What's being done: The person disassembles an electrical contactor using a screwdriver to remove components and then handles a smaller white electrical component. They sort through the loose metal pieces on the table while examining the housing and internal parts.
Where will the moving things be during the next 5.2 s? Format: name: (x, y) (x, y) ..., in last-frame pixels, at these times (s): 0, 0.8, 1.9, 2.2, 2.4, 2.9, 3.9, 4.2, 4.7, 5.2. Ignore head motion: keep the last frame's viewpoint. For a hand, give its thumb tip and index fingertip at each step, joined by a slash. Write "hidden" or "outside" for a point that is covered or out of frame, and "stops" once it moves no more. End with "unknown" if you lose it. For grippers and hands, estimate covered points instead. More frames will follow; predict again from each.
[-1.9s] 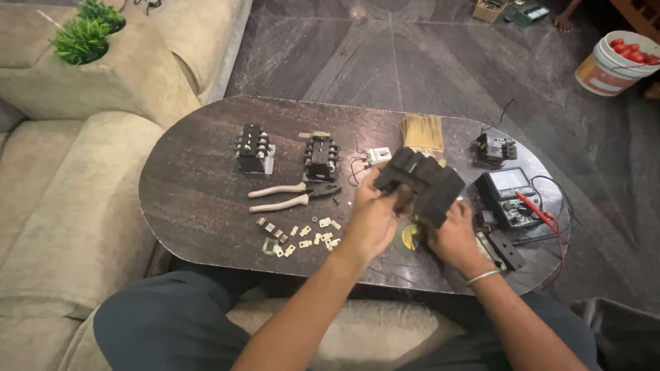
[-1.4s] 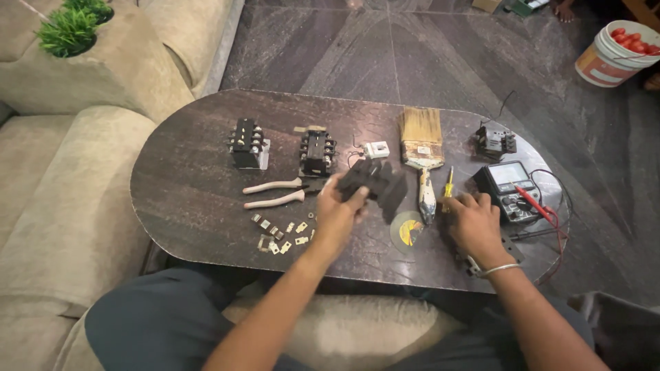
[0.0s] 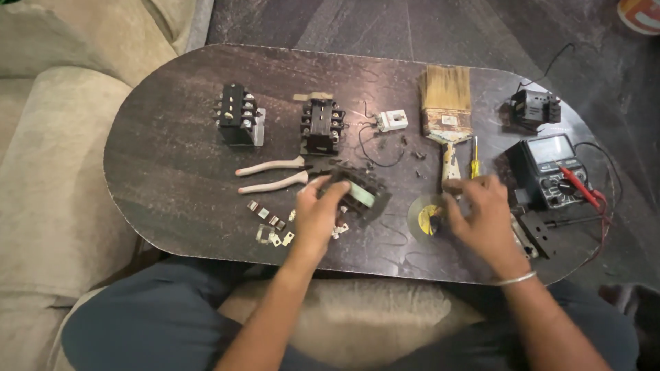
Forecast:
black contactor housing: (357, 193) (308, 195) (290, 189) (275, 188) (279, 187) (300, 193) (363, 222) (343, 208) (292, 195) (249, 198)
white coil with black wire: (392, 121) (392, 121) (392, 121) (391, 126) (394, 122) (448, 150) (422, 220) (415, 219) (390, 205) (392, 208)
left hand: (344, 185)/(345, 182) (296, 177)/(301, 180) (278, 173)/(281, 171) (263, 172)/(267, 171) (267, 173)/(266, 171) (289, 177)/(291, 172) (361, 207)/(355, 189) (342, 195)/(334, 177) (284, 177)/(278, 162) (240, 179)/(234, 168)
right hand: (447, 199)/(446, 184) (391, 161)/(388, 147) (409, 147)/(403, 131) (406, 139)/(383, 104) (399, 130)/(388, 113) (457, 158)/(449, 135) (426, 239)/(425, 209) (419, 235)/(414, 206) (395, 218)/(388, 193) (319, 220)/(313, 209)

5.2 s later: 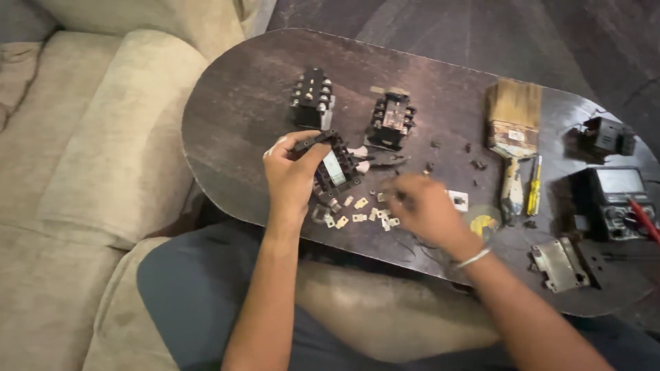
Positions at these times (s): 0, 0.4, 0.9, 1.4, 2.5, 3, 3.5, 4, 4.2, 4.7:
black contactor housing: (331, 165) (317, 162) (368, 180) (356, 181) (322, 163) (336, 159) (350, 155) (365, 151) stops
E-shaped metal core: (329, 202) (336, 199) (521, 226) (481, 212) (457, 229) (467, 232) (462, 235) (472, 239) (469, 241) (469, 236)
small metal clip: (319, 214) (319, 214) (319, 214) (319, 214) (319, 214) (319, 214) (319, 214) (327, 208) (330, 205) (398, 207)
left hand: (327, 145)/(322, 134) (311, 145)/(307, 133) (367, 163)/(364, 151) (353, 162)/(351, 153) (334, 167)/(322, 148) (363, 140)/(371, 131) (372, 156)/(377, 122) (334, 214)/(335, 197) (330, 216)/(335, 199) (412, 212)/(406, 208)
right hand: (388, 198)/(383, 188) (337, 200)/(342, 191) (539, 234)/(534, 227) (480, 195)/(477, 202) (461, 221)/(457, 223) (469, 226)/(465, 225) (462, 232)/(455, 225) (475, 231)/(470, 228) (473, 229)/(473, 230) (481, 233)/(474, 227)

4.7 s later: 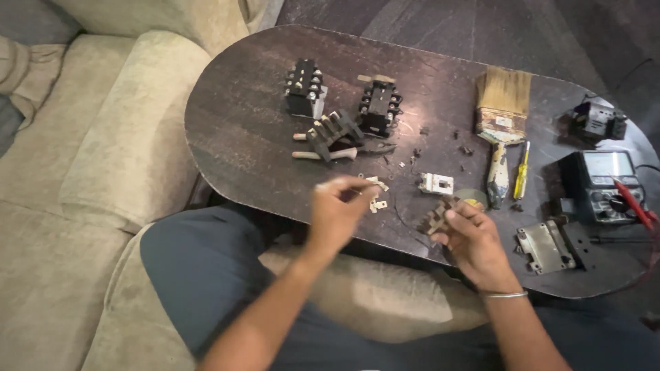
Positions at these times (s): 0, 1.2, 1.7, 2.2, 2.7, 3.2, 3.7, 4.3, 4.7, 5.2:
white coil with black wire: (436, 183) (436, 183) (436, 183) (436, 183) (436, 183) (436, 183) (443, 170) (459, 173) (474, 186) (483, 188)
E-shaped metal core: (438, 216) (458, 203) (458, 205) (465, 203) (462, 208) (479, 195) (479, 197) (475, 198) (486, 202) (497, 203)
left hand: (376, 191)/(372, 187) (464, 215)/(454, 201) (464, 223)/(465, 190) (470, 221)/(467, 188) (470, 228)/(460, 200) (442, 209)/(432, 162) (434, 185)/(435, 161) (463, 190)/(449, 169) (479, 206)/(461, 183) (500, 211)/(470, 188)
right hand: (450, 213)/(444, 208) (454, 213)/(458, 199) (463, 211)/(462, 188) (466, 211)/(466, 181) (469, 216)/(468, 189) (490, 200)/(487, 182) (496, 197)/(492, 182) (493, 198)/(490, 176) (489, 205)/(500, 185) (486, 207)/(510, 199)

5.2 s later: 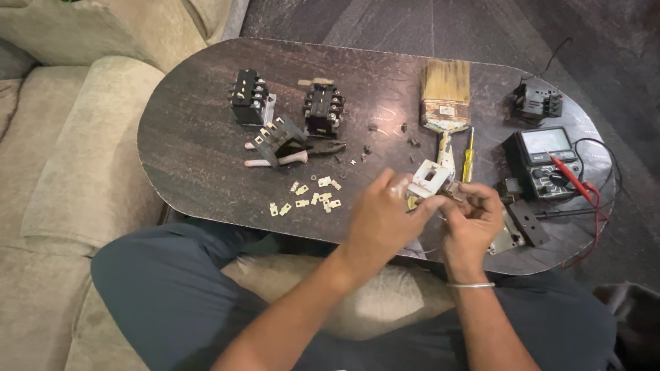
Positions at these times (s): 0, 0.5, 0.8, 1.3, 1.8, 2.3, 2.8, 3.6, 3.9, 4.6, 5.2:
black contactor housing: (277, 140) (277, 140) (277, 140) (277, 140) (277, 140) (277, 140) (280, 145) (288, 137) (279, 137) (271, 121) (323, 140)
white coil with black wire: (428, 179) (435, 182) (426, 181) (426, 187) (413, 199) (412, 205) (417, 206) (414, 202) (407, 200) (378, 184) (381, 181)
E-shaped metal core: (452, 193) (454, 196) (443, 193) (428, 188) (415, 194) (414, 199) (419, 199) (415, 196) (408, 194) (380, 179) (383, 180)
left hand: (441, 202)/(415, 181) (445, 203)/(425, 184) (438, 206)/(411, 175) (422, 202)/(399, 169) (402, 197)/(402, 182) (409, 201)/(403, 194) (279, 140)/(260, 149) (284, 135)/(278, 152) (270, 126)/(273, 140) (256, 109)/(275, 125) (302, 128)/(322, 153)
right hand: (442, 197)/(463, 188) (445, 201)/(465, 191) (443, 207)/(456, 190) (444, 194)/(453, 185) (433, 195)/(433, 185) (425, 204)/(414, 193) (431, 203)/(421, 197) (427, 199)/(419, 191) (417, 199)/(415, 188) (383, 189)/(401, 177) (430, 168)/(432, 160)

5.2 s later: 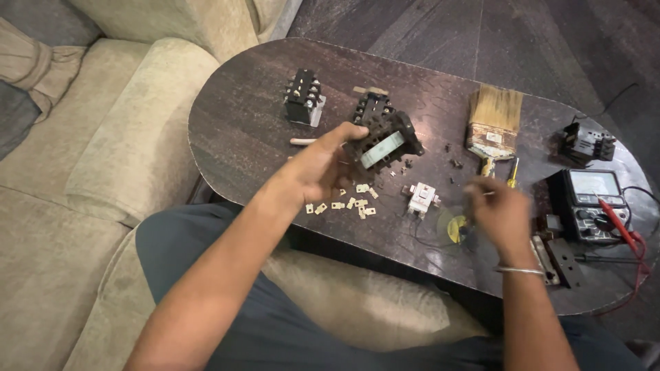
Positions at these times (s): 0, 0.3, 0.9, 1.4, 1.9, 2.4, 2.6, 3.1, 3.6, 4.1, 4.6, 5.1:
black contactor housing: (384, 143) (402, 158) (423, 184) (431, 188) (423, 199) (415, 205) (407, 212) (388, 196) (354, 159) (363, 166) (364, 166) (370, 169)
E-shaped metal core: (423, 194) (423, 194) (423, 194) (423, 194) (423, 194) (423, 194) (423, 194) (423, 194) (423, 194) (423, 194) (427, 189) (411, 200)
left hand: (361, 130)/(371, 157) (375, 148)/(389, 176) (400, 173)/(410, 193) (422, 198)/(395, 158) (404, 208)/(393, 177) (389, 208)/(390, 171) (377, 216)/(380, 176) (375, 210)/(346, 173) (345, 163)/(330, 136) (354, 170)/(345, 146) (357, 170)/(347, 152) (360, 176)/(354, 162)
right hand: (469, 188)/(471, 181) (444, 187)/(464, 153) (424, 190)/(435, 163) (425, 199)/(467, 173) (413, 224)/(458, 179) (405, 229)/(452, 197) (392, 238)/(453, 212) (394, 241)/(447, 193) (445, 217)/(453, 190) (441, 211)/(447, 178) (444, 203)/(448, 189) (440, 213)/(432, 204)

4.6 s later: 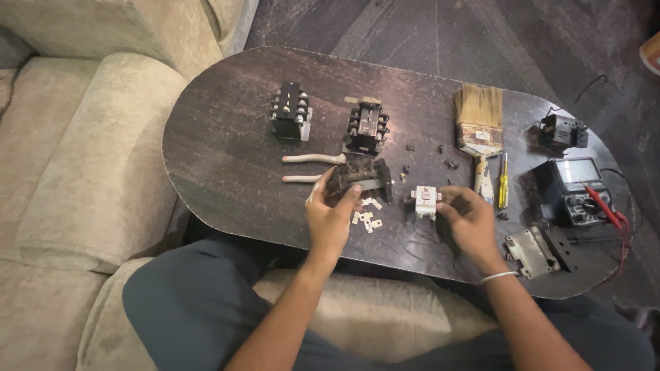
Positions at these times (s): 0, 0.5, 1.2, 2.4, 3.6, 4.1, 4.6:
black contactor housing: (362, 180) (366, 181) (389, 192) (381, 186) (339, 175) (353, 177) (349, 179)
white coil with black wire: (426, 201) (423, 221) (394, 220) (391, 217) (412, 213) (424, 216) (426, 215)
E-shaped metal core: (426, 196) (421, 214) (394, 213) (390, 210) (415, 207) (427, 213) (429, 211)
left hand: (357, 186)/(342, 166) (359, 191)/(348, 176) (383, 204)/(360, 175) (379, 199)/(355, 174) (334, 179)/(314, 168) (351, 183)/(334, 169) (348, 186)/(329, 172)
right hand: (438, 205)/(440, 192) (442, 219)/(433, 211) (416, 223)/(418, 214) (412, 228)/(417, 212) (425, 224)/(434, 214) (441, 227)/(446, 218) (510, 213)/(513, 207)

